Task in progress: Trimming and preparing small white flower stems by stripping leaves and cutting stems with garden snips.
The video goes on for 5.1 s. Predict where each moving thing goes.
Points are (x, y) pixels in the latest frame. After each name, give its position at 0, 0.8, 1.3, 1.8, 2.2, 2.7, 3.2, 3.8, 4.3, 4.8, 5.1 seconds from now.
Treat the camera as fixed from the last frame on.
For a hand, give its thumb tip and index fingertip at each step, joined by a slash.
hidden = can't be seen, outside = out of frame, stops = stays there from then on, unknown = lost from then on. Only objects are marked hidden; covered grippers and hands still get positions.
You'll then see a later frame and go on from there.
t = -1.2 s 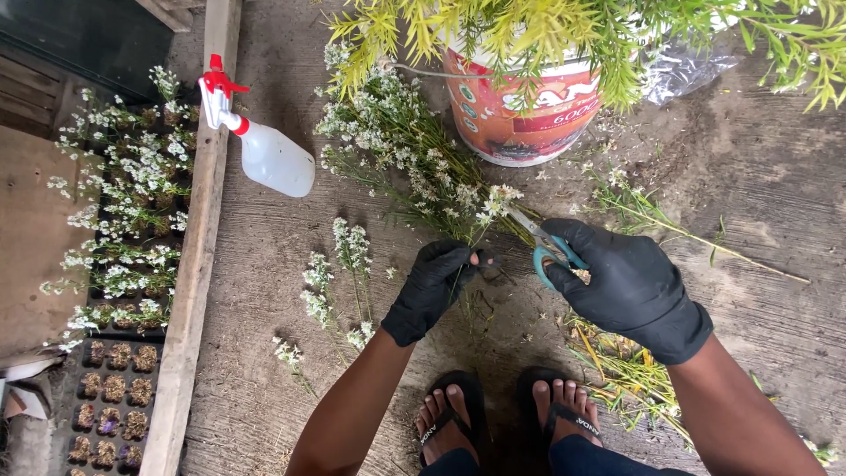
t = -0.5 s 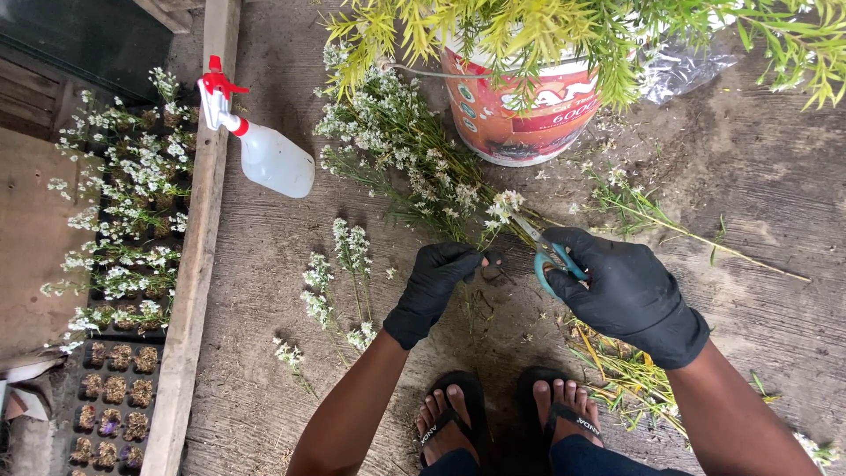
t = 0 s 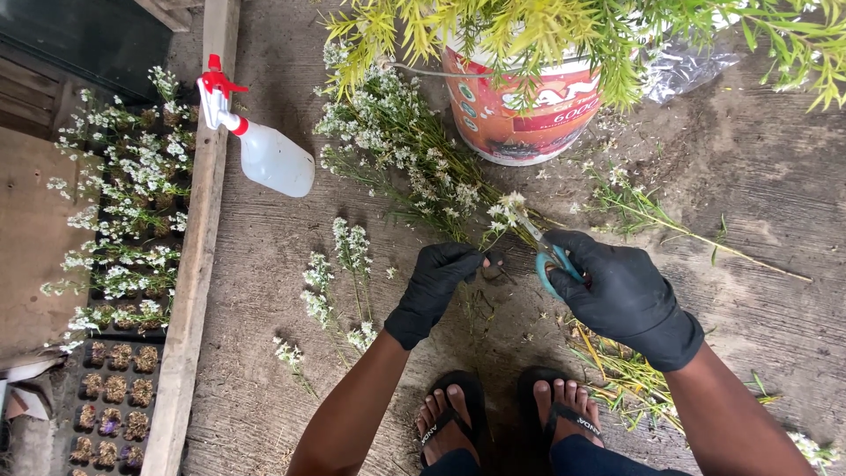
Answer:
teal-handled garden snips: (546, 247) (498, 324) (498, 331) hidden hidden hidden hidden hidden hidden hidden hidden
small white flower sprig: (505, 216) (511, 229) (507, 223) (480, 265) (437, 283) (422, 274) (418, 272) (412, 267) (422, 266) (452, 253) (451, 260)
left hand: (483, 251)/(487, 261) (469, 249)/(479, 256) (472, 251)/(480, 252) (464, 294)/(472, 299) (418, 361)/(413, 336) (421, 383)/(419, 361) (406, 362)/(414, 353) (407, 364)/(414, 354) (426, 330)/(426, 320) (451, 317)/(450, 301) (462, 314)/(468, 308)
right hand: (557, 271)/(551, 234) (509, 341)/(504, 324) (487, 304)/(478, 292) (466, 319)/(464, 325) (440, 335)/(447, 341) (430, 320)/(438, 324) (423, 312)/(438, 323) (424, 307)/(437, 315) (438, 309)/(437, 316) (457, 307)/(455, 313) (459, 308)/(456, 310)

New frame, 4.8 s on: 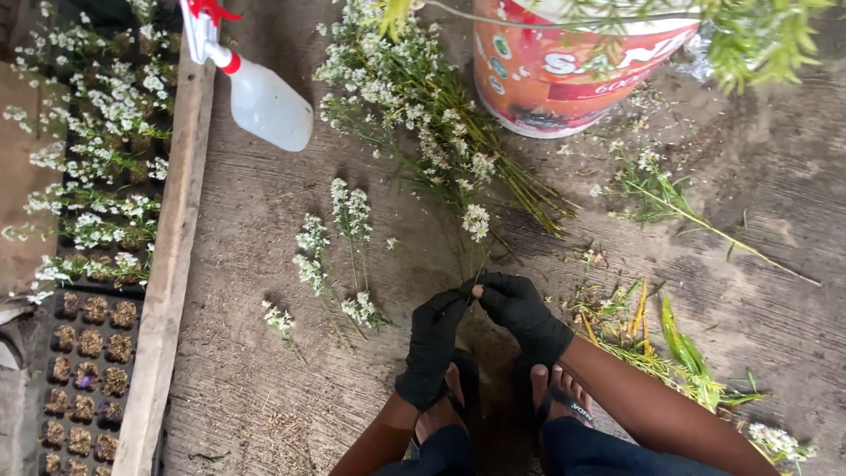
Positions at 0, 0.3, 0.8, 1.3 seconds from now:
small white flower sprig: (476, 227) (475, 234) (459, 232) (478, 231)
left hand: (467, 295)/(466, 278) (480, 294)/(487, 288) (466, 297)/(470, 292) (476, 299)/(475, 294)
right hand: (473, 285)/(470, 290) (475, 287)/(471, 288) (513, 313)/(515, 296) (518, 328)/(519, 291)

